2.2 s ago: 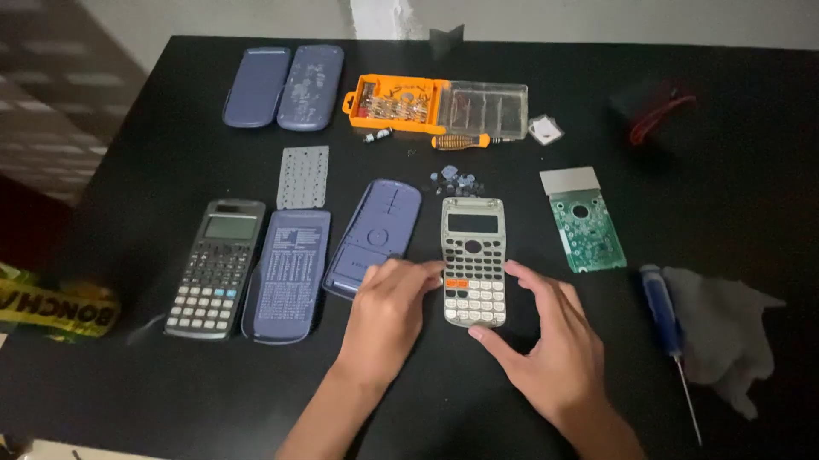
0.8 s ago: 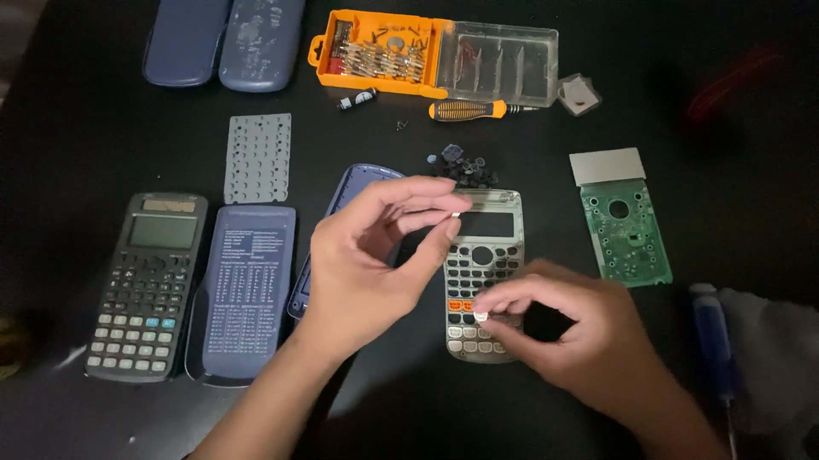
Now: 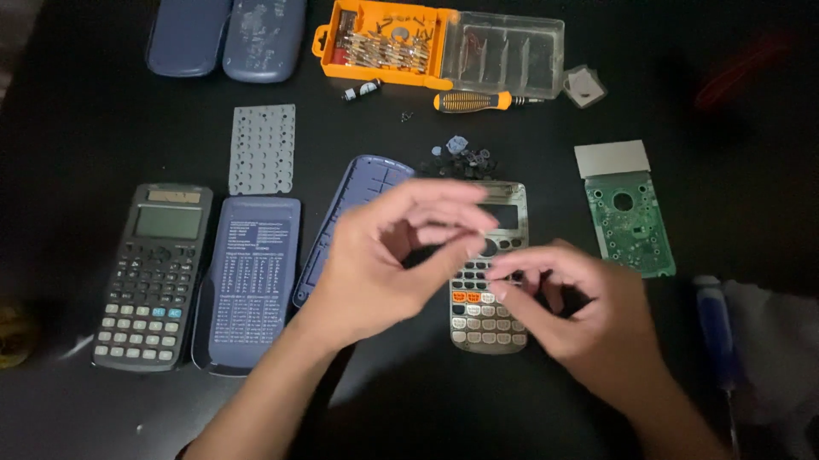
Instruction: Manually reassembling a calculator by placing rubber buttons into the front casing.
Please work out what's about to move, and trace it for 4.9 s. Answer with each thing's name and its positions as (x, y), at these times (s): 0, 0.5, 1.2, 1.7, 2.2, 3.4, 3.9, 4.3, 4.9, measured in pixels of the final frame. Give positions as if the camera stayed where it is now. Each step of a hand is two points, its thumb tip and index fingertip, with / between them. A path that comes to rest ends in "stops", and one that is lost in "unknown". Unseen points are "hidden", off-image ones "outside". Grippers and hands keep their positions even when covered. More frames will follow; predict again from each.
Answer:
white calculator key: (479, 233) (489, 249) (495, 275) (461, 311) (455, 311) stops
left hand: (476, 251)/(483, 195) (480, 256)/(495, 204) (484, 262)/(505, 211) (385, 163)/(382, 127) (391, 167)/(389, 136) (418, 170)/(451, 121) (438, 179)/(449, 130) (451, 171)/(458, 127) (455, 177)/(487, 145)
right hand: (494, 288)/(486, 276) (472, 310)/(484, 278) (489, 284)/(495, 261) (467, 322)/(456, 305) (463, 322)/(453, 307) (508, 226)/(516, 178) (499, 196)/(516, 147) (478, 176)/(491, 134) (485, 165)/(491, 133)

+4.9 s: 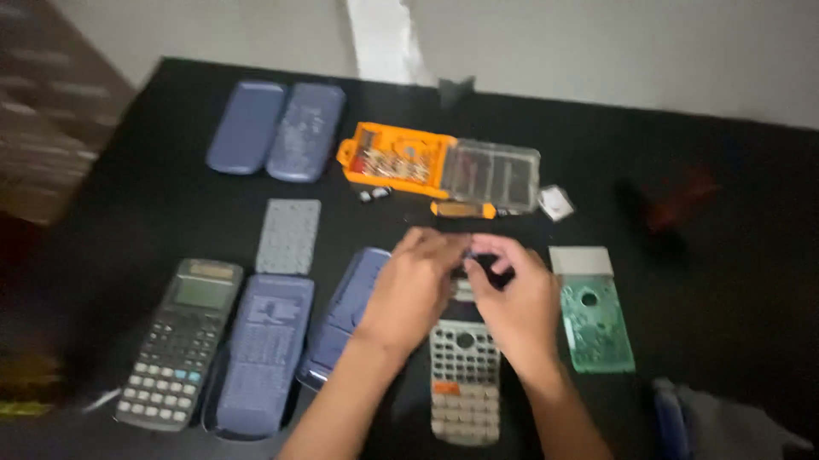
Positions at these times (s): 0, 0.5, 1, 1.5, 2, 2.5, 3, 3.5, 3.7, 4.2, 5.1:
round blue directional pad button: hidden hidden (456, 244) (480, 257) (494, 266) (489, 286) (487, 287) (471, 330) (467, 334) stops
left hand: (448, 270)/(475, 247) (451, 252)/(465, 237) (458, 249)/(460, 219) (485, 267)/(488, 235) (488, 274)/(499, 257) (488, 286)/(505, 266) (494, 309)/(508, 265) (461, 347)/(472, 331) (454, 353)/(456, 332) (456, 351)/(466, 328) (459, 322)/(469, 299)
right hand: (473, 264)/(478, 238) (475, 257)/(483, 235) (495, 251)/(500, 234) (493, 271)/(486, 250) (510, 272)/(498, 255) (502, 286)/(486, 293) (500, 295)/(487, 285) (478, 329)/(479, 330) (502, 302)/(508, 300) (513, 279)/(512, 280) (525, 285)/(514, 253)

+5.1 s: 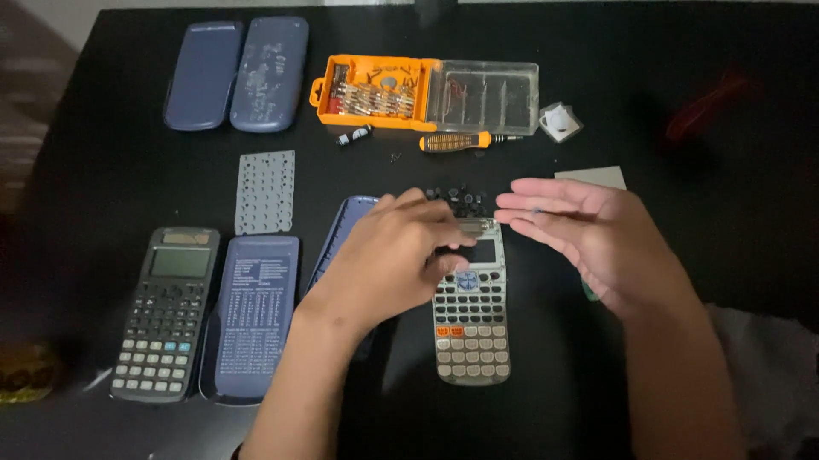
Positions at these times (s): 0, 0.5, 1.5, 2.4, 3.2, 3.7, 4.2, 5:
small blue button: (536, 211) hidden hidden hidden (486, 279) stops
left hand: (461, 269)/(471, 244) (500, 251)/(512, 240) (474, 282)/(491, 264) (479, 272)/(503, 245) (443, 249)/(489, 235) (433, 251)/(487, 237) (422, 203)/(441, 191) (420, 208)/(444, 176)
right hand: (531, 220)/(516, 188) (499, 254)/(484, 200) (549, 201)/(540, 175) (555, 242)/(531, 216) (538, 279)/(517, 229) (514, 290)/(503, 257) (512, 210)/(513, 199) (473, 208)/(472, 182)

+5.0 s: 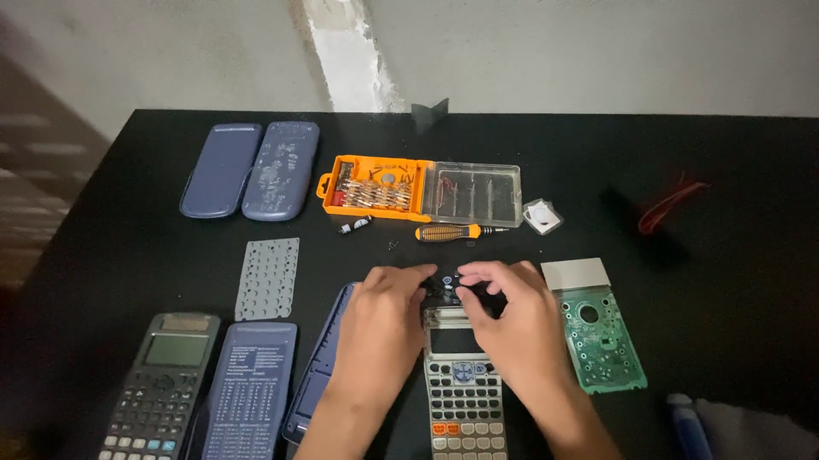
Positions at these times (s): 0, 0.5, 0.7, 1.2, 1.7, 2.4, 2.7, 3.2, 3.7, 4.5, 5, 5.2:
small blue button: hidden (503, 350) (489, 362) (489, 367) (492, 366) (486, 373) stops
small blue button: (447, 280) (447, 280) (447, 280) (447, 280) (447, 280) (444, 285) (441, 283) (444, 317) (448, 357) (432, 371) stops
left hand: (413, 296)/(435, 265) (418, 291)/(436, 269) (417, 289)/(434, 273) (411, 287)/(430, 268) (410, 283)/(430, 269) (410, 312)/(434, 280) (406, 306)/(436, 279) (413, 281)/(427, 270) (415, 271)/(421, 258) stops
right hand: (463, 297)/(461, 272) (506, 359)/(508, 348) (493, 369)/(498, 358) (496, 369)/(497, 353) (495, 374)/(497, 353) (456, 296)/(443, 277) (449, 290)/(441, 275) (473, 344)/(465, 327) (456, 369)/(445, 353) (449, 378)/(437, 364) (451, 373)/(448, 362) (448, 372)/(449, 367)

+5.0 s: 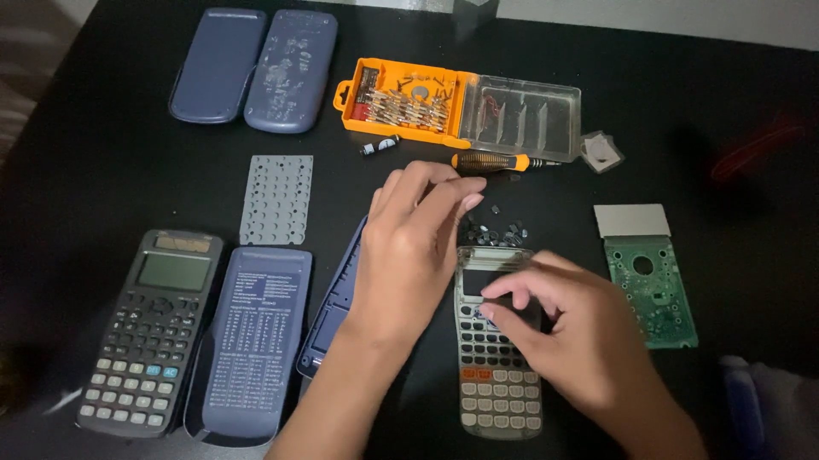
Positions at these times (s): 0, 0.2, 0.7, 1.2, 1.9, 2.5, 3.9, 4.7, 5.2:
small blue button: hidden hidden (539, 255) (534, 258) (533, 256) (467, 309) stops
left hand: (469, 197)/(482, 182) (470, 198)/(481, 181) (541, 252)/(553, 229) (532, 248)/(550, 231) (509, 224)/(538, 219) (384, 142)/(429, 153) (371, 142)/(422, 155) (456, 237)/(477, 214) (459, 234)/(478, 222)
right hand: (486, 312)/(483, 301) (483, 311)/(486, 306) (525, 265)/(531, 229) (534, 270)/(541, 232) (543, 262)/(538, 249) (472, 305)/(464, 301) (472, 310)/(470, 293) (538, 260)/(543, 241) (532, 240)/(527, 219)

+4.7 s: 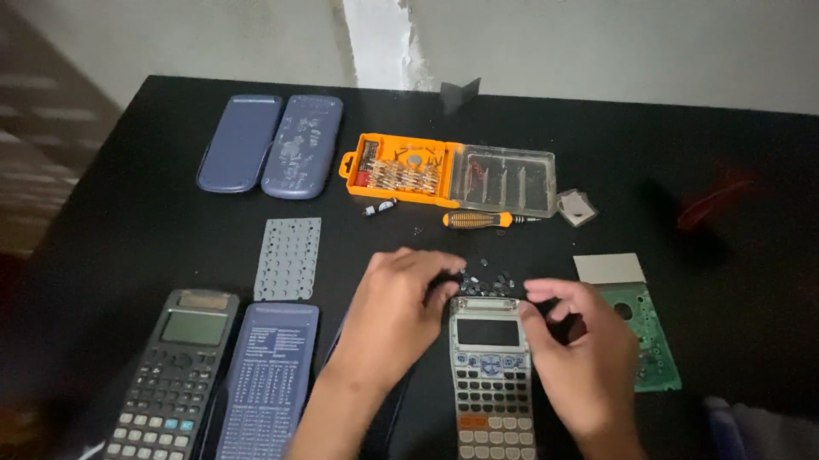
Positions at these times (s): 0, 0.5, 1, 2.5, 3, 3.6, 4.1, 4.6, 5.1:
small black button: hidden hidden hidden (528, 296) (567, 285) (568, 285) (533, 322) (513, 399) (513, 402)
small dark button: hidden hidden hidden (503, 292) (484, 276) (483, 279) (446, 263) stops
left hand: (448, 288)/(465, 267) (451, 285)/(467, 273) (452, 279)/(463, 260) (500, 295)/(504, 279) (479, 279)/(497, 264) (485, 284)/(494, 270) (447, 272)/(448, 260) (451, 275)/(452, 266) (453, 276)/(454, 264)
right hand: (524, 307)/(528, 289) (518, 289)/(512, 269) (517, 286)/(519, 270) (535, 303)/(541, 282) (573, 290)/(572, 271) (569, 297)/(569, 283) (538, 327)/(555, 315) (516, 413)/(512, 392) (515, 415)/(516, 395)

